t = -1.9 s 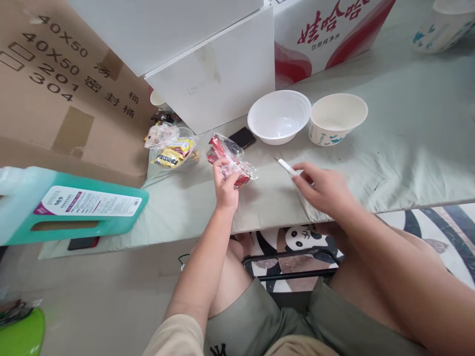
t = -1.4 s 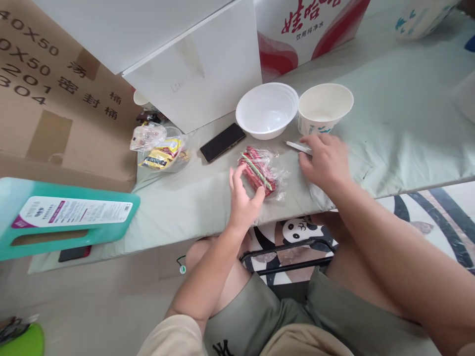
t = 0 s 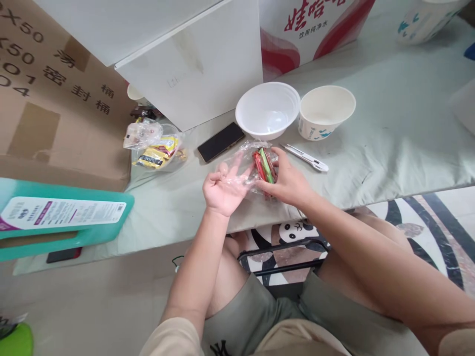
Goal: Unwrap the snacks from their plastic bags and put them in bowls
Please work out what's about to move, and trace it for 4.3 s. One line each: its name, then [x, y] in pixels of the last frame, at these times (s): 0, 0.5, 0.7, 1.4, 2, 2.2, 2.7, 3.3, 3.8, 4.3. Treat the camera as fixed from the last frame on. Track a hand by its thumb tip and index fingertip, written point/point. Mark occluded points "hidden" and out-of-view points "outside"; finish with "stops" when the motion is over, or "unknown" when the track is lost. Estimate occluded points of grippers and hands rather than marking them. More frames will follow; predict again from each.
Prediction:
bunch of red and green snack packets: [265, 166] [267, 171] [277, 167] [264, 114] stops
clear plastic wrap: [245, 168] [223, 164] [212, 162] [205, 154] [253, 167] [268, 169] [271, 171] [278, 182] [267, 181] [265, 184]
right hand: [256, 182]/[269, 149] [267, 172]/[266, 153] [271, 166]/[275, 149] [267, 93]/[285, 53] [298, 140]/[303, 142] [303, 145]/[304, 141] [317, 137]/[318, 137] [310, 149]/[309, 146] [308, 196]/[304, 158] [298, 172]/[297, 162]

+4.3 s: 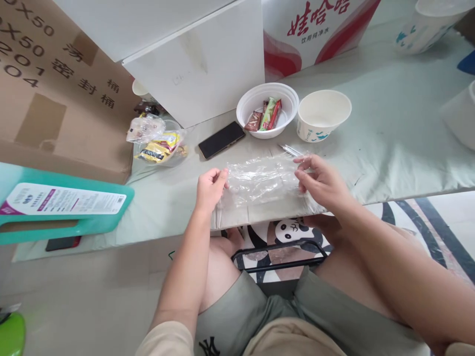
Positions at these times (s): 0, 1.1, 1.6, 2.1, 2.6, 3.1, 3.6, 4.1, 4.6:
clear plastic wrap: [261, 182] [266, 179] [292, 200] [265, 182] [266, 195] [264, 171] [268, 171] [301, 155] [255, 148]
left hand: [228, 170]/[224, 185] [229, 173]/[228, 167] [239, 167]/[242, 165] [261, 174]/[260, 169] [245, 178]/[248, 180] [250, 171]/[245, 155] [247, 166]/[245, 167] [258, 161]/[252, 155] [260, 144]/[256, 132]
right hand: [293, 172]/[292, 163] [264, 203]/[254, 185] [285, 175]/[283, 178] [272, 179]/[271, 174] [286, 171]/[288, 174] [274, 169]/[278, 162] [290, 160]/[282, 160] [283, 163]/[290, 161] [282, 163]/[278, 159]

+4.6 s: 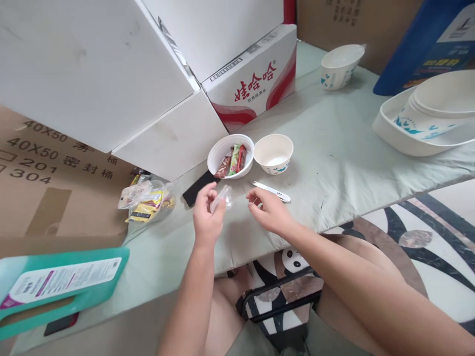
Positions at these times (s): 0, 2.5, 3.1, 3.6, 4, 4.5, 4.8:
white utility knife: [272, 191] [272, 191] [263, 197] [229, 211] [231, 215] [225, 212] [223, 215]
clear plastic wrap: [221, 200] [279, 164] stops
clear plastic wrap: [135, 194] [101, 190] [226, 215] [220, 202] stops
pink snack packet with barcode: [133, 196] [105, 191] [228, 216] [223, 204] [221, 207] stops
left hand: [225, 195]/[220, 185] [115, 192]/[100, 190] [220, 210]/[216, 201] [230, 212]/[225, 205] [229, 213]/[220, 209] stops
right hand: [250, 205]/[247, 201] [240, 219]/[239, 221] [273, 201]/[271, 199] [242, 214]/[247, 223] [242, 211]/[243, 220] [243, 208]/[247, 225] [242, 213]/[237, 211]

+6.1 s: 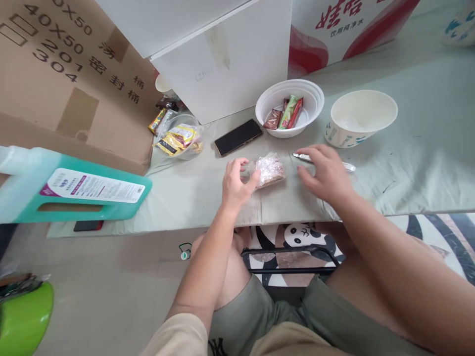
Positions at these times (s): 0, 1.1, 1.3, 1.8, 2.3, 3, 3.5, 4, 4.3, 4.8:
clear plastic wrap: [269, 170] [268, 168] [268, 169] [265, 170] [264, 171] [267, 170] [261, 175] [264, 195] [264, 195] [267, 192]
left hand: [258, 173]/[250, 166] [235, 169]/[231, 169] [234, 160]/[231, 160] [235, 158]/[234, 168] [242, 163]/[234, 151] [222, 161]/[227, 167] [224, 174]/[227, 181] [236, 192]/[228, 200] [236, 187]/[235, 174] [227, 156]/[226, 158]
right hand: [298, 167]/[293, 154] [315, 165]/[308, 158] [304, 164]/[300, 145] [293, 169]/[290, 165] [293, 168]/[291, 160] [313, 155]/[308, 158] [309, 175]/[310, 183] [291, 192]/[294, 200] [293, 180]/[297, 188] [291, 178]/[290, 164]

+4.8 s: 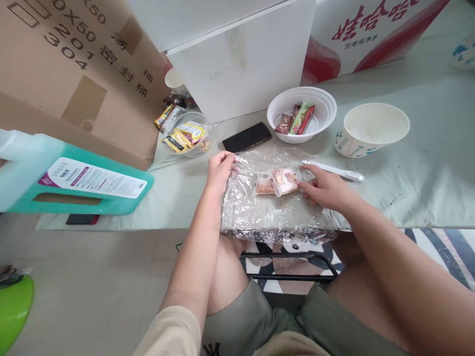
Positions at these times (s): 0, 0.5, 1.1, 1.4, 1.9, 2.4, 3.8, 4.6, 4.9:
clear plastic wrap: [275, 196] [276, 191] [273, 194] [269, 191] [264, 191] [263, 187] [275, 198] stops
pink snack packet with barcode: [266, 184] [266, 184] [266, 184] [266, 184] [266, 184] [265, 181] [297, 109] stops
white and pink snack packet: [286, 181] [286, 181] [286, 181] [286, 181] [286, 181] [282, 183] [308, 155] [310, 118] [318, 116]
left hand: [236, 157]/[235, 159] [240, 168]/[235, 160] [239, 172]/[237, 163] [240, 171]/[238, 168] [228, 147]/[229, 151] [242, 172]/[235, 183] [239, 170]/[234, 177] stops
right hand: [299, 183]/[298, 169] [301, 182]/[300, 173] [246, 153]/[247, 158] [249, 140]/[250, 145] [243, 133]/[241, 133] [275, 191]/[266, 171] [321, 149]/[316, 140] [306, 137]/[315, 109] [309, 137]/[308, 126]

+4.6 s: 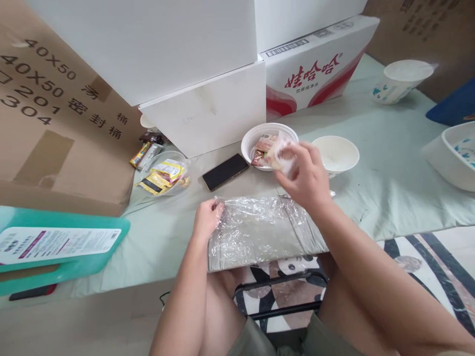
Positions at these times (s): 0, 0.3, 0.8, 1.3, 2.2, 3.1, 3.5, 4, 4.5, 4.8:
clear plastic wrap: [261, 229] [262, 229] [263, 230] [258, 219] [257, 213] [251, 212] [252, 213] [251, 214] [255, 216] [259, 215]
left hand: [224, 205]/[220, 212] [224, 204]/[220, 212] [233, 206]/[232, 195] [225, 192]/[226, 191] [223, 218]/[223, 213] [220, 196]/[214, 182] [216, 199]/[213, 190] [219, 191]/[214, 191] [221, 192]/[221, 192] [225, 194]/[227, 194]
right hand: [279, 173]/[282, 150] [283, 172]/[280, 161] [284, 210]/[278, 200] [259, 236]/[248, 218] [310, 204]/[314, 184] [287, 214]/[287, 220] [291, 215]/[292, 224] [289, 215]/[299, 228] [294, 218]/[298, 224] [298, 223]/[299, 226]

